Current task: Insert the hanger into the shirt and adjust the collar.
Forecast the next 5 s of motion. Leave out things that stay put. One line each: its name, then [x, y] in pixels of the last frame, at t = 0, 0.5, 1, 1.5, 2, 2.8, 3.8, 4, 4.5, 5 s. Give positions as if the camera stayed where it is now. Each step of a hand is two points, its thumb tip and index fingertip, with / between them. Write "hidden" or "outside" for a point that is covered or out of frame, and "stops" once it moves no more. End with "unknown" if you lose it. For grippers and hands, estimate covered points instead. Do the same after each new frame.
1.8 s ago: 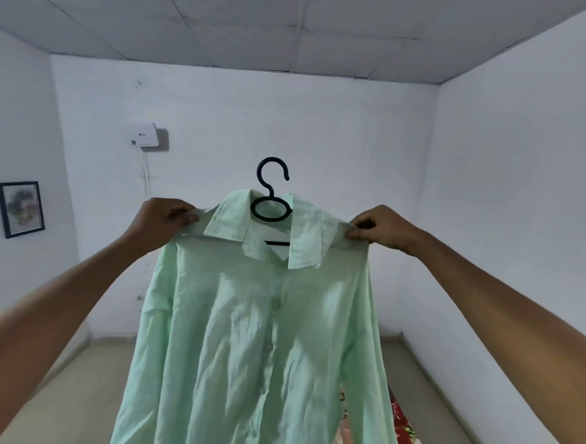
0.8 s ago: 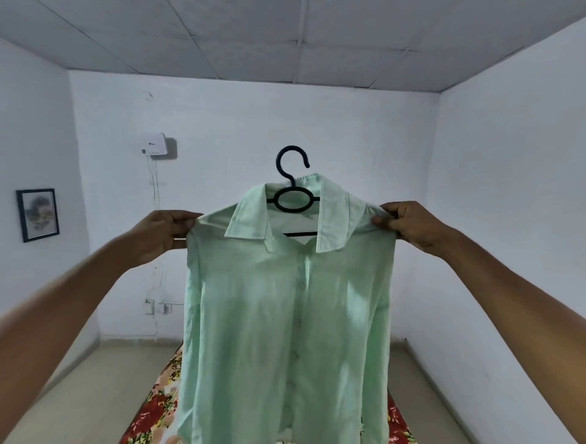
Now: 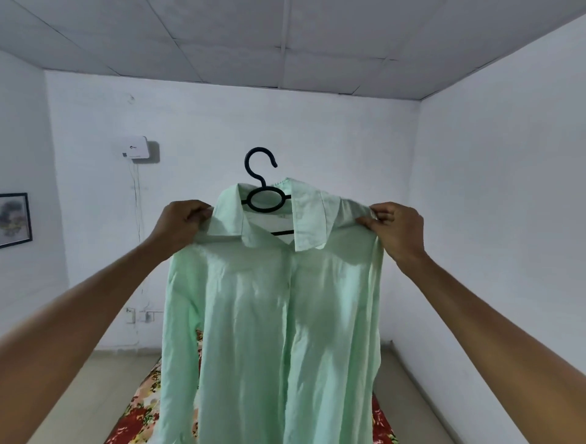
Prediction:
mint green button-up shirt: [277, 325] [277, 329] [283, 333] [271, 362] [265, 417] outside outside [272, 439] outside [273, 441]
black plastic hanger: [266, 200] [269, 201] [278, 205] [272, 241] [272, 329] [272, 404] stops
left hand: [205, 212]/[214, 215] [208, 211]/[216, 211] [205, 243]/[204, 244] [194, 266]/[197, 263] [205, 347]/[211, 344] [229, 416]/[233, 411] [238, 410]/[235, 407] [245, 397]/[242, 398] [265, 390]/[262, 394] [262, 389]/[263, 386]
right hand: [361, 217]/[369, 207] [358, 212]/[357, 209] [364, 207]/[365, 200] [343, 271]/[347, 260] [329, 355]/[333, 346] [306, 415]/[308, 412] [287, 391]/[289, 392] [286, 395]/[289, 393] [291, 389]/[290, 391] [294, 394]/[289, 390]

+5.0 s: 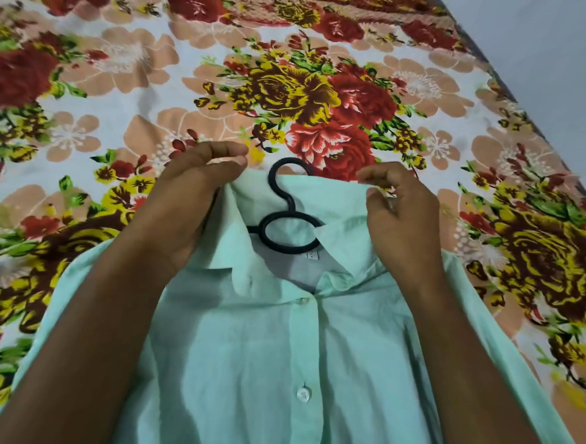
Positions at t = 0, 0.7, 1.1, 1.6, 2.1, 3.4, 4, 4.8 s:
mint green button-up shirt: [295, 348] [298, 346] [297, 348] [299, 351] [299, 377] outside outside outside
black plastic hanger: [289, 232] [289, 232] [291, 230] [289, 241] [288, 243] [273, 255] [284, 318] outside
left hand: [244, 164]/[250, 153] [235, 183]/[235, 190] [229, 155]/[238, 176] [222, 171]/[226, 183] [218, 172]/[221, 171] [119, 167]/[136, 167] [192, 235]/[220, 218] outside
right hand: [374, 191]/[357, 177] [361, 208]/[355, 206] [373, 187]/[378, 211] [332, 226]/[345, 227] [391, 231]/[383, 214] [424, 224]/[451, 186] [365, 308]/[366, 289] [391, 414]/outside

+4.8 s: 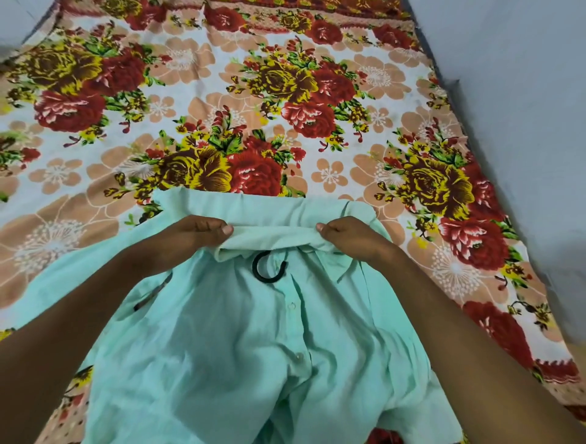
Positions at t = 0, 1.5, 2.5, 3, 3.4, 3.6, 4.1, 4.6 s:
mint green button-up shirt: [273, 320] [277, 330] [282, 270] [289, 260] [290, 258] [290, 255] [280, 265] [277, 258]
black plastic hanger: [270, 252] [271, 243] [278, 164] [278, 164] [278, 164] [278, 164] [279, 165] [274, 150]
left hand: [232, 227]/[231, 249] [236, 244]/[228, 226] [249, 146]/[233, 128] [317, 183]/[315, 172] [321, 195]/[323, 168] [300, 184]/[304, 167] [243, 179]/[228, 158] [219, 161]/[220, 158]
right hand: [316, 224]/[334, 245] [311, 246]/[314, 225] [324, 145]/[343, 143] [338, 166]/[335, 157] [331, 187]/[326, 175] [349, 174]/[345, 163] [303, 175]/[313, 155] [303, 157]/[307, 147]

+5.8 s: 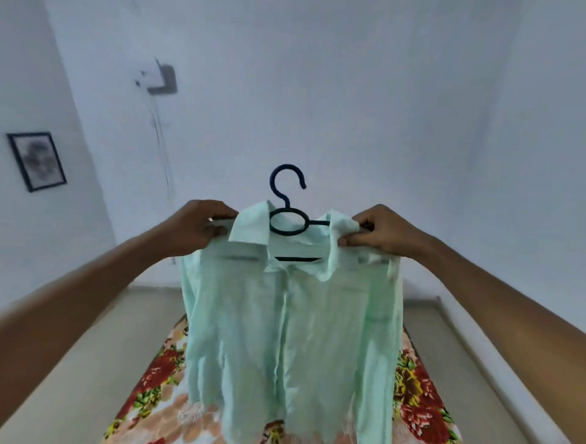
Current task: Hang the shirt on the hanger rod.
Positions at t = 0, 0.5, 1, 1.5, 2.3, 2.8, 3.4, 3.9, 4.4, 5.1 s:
mint green button-up shirt: [291, 320] [274, 414] outside outside hidden hidden hidden hidden hidden hidden
black plastic hanger: [288, 222] [247, 208] [279, 174] outside hidden hidden hidden hidden hidden hidden
left hand: [215, 231]/[235, 222] [144, 237]/[151, 254] [115, 206]/[147, 197] outside unknown
right hand: [338, 243]/[367, 244] [357, 230]/[360, 215] [404, 214]/[417, 220] [276, 189]/[278, 168] unknown

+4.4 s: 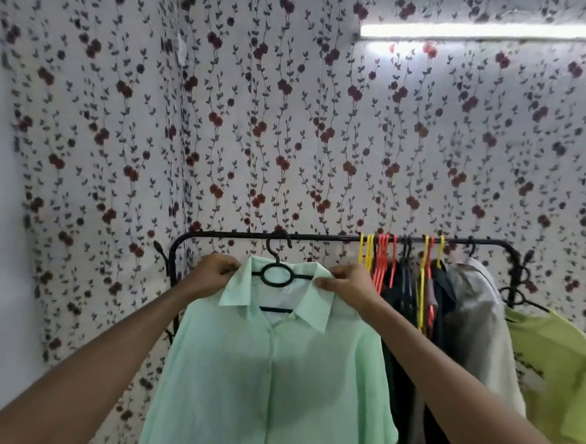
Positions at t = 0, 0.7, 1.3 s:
mint green button-up shirt: [273, 362] [275, 319] [283, 321]
black plastic hanger: [277, 275] [271, 255] [278, 261]
left hand: [237, 278]/[244, 276] [249, 249]/[258, 225] [250, 250]/[259, 226]
right hand: [316, 284]/[319, 282] [290, 257]/[298, 259] [300, 264]/[304, 263]

